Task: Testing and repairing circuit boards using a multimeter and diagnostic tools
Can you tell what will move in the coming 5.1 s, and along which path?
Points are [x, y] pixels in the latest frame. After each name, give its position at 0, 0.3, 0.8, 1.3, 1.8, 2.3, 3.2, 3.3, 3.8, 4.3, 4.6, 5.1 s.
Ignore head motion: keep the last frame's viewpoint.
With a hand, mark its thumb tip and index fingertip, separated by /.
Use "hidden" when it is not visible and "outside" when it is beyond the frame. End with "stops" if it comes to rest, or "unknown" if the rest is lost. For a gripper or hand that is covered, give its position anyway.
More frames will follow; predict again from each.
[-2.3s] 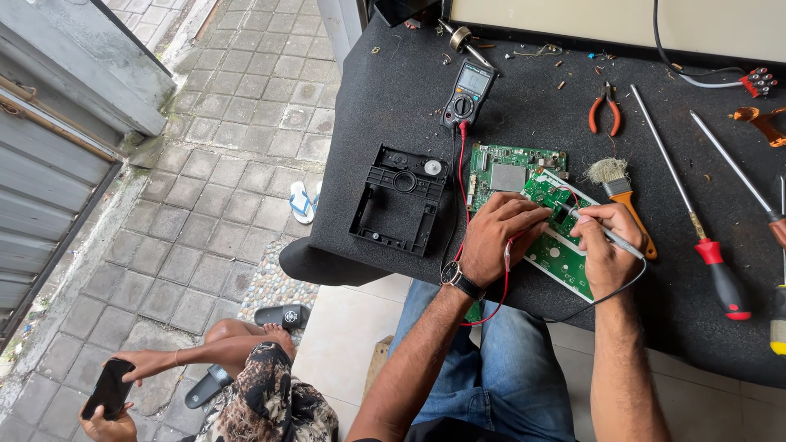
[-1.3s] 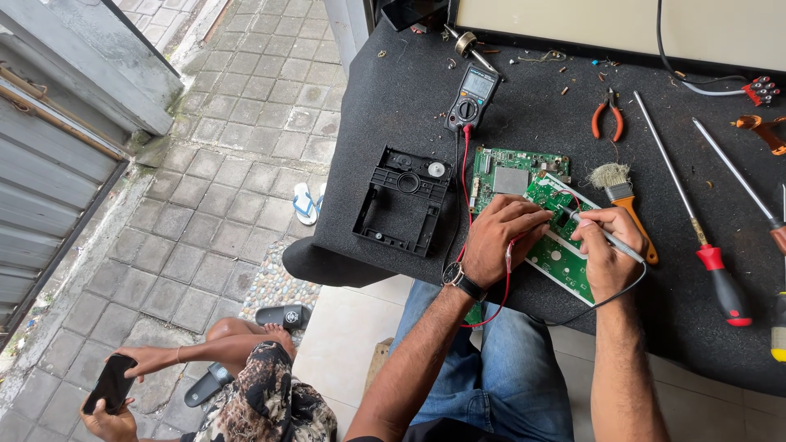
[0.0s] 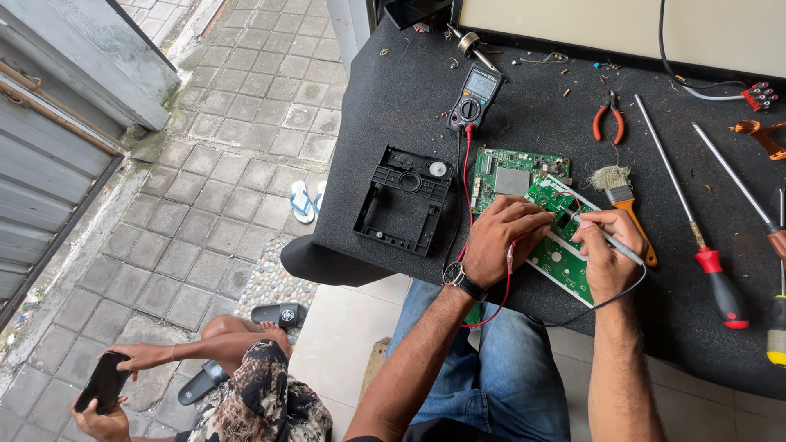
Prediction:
green circuit board with white border: [562, 242] [562, 242] [562, 242] [562, 242] [562, 242] [562, 242] [561, 256] [562, 261] [550, 256] [548, 249] stops
gray multimeter probe with black lead: [609, 239] [608, 238] [609, 239] [610, 240] [610, 238] [610, 240] [558, 305] [573, 276] [586, 241] [593, 238] [603, 245] [599, 247]
multimeter probe with red lead: [528, 236] [528, 235] [527, 234] [528, 233] [530, 234] [528, 236] [456, 244] [470, 248] [509, 249] [496, 252] [511, 236] [520, 239]
left hand: [548, 228]/[555, 215] [548, 229]/[554, 216] [547, 228]/[554, 216] [547, 229]/[553, 215] [548, 228]/[554, 216] [548, 229]/[554, 217] [479, 233]/[479, 217] [497, 238]/[498, 222] [527, 247]/[529, 233] [518, 243]/[520, 230] [534, 224]/[537, 211] [542, 229]/[544, 217]
right hand: [588, 225]/[584, 220] [588, 224]/[583, 220] [588, 224]/[583, 221] [587, 226]/[583, 220] [587, 225]/[583, 220] [588, 226]/[583, 221] [516, 284]/[512, 277] [539, 264]/[536, 257] [571, 234]/[579, 213] [568, 221]/[566, 210] [578, 223]/[576, 217] [574, 227]/[570, 223]

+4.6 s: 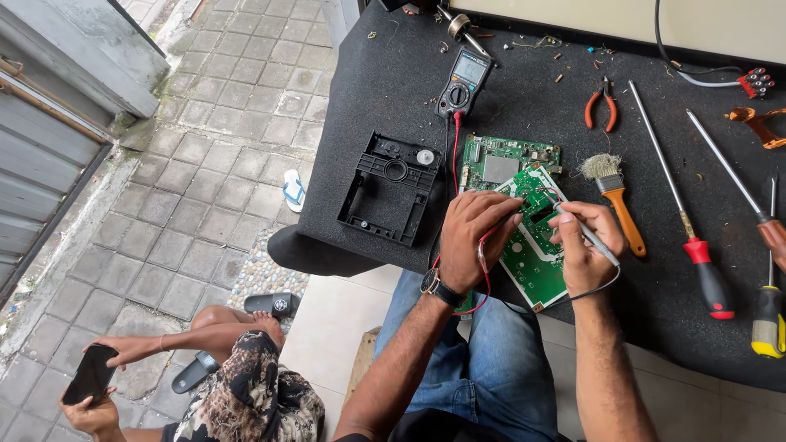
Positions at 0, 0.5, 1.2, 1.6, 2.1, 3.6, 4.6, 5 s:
gray multimeter probe with black lead: [591, 236] [587, 237] [579, 235] [582, 238] [583, 238] [581, 236] [582, 240] [569, 238]
right hand: [566, 213]/[564, 206] [563, 217]/[558, 213] [560, 217]/[555, 212] [559, 219]/[553, 216] [559, 218]/[555, 215] [560, 217]/[554, 214] [559, 219]/[554, 215] [549, 217]/[545, 210]

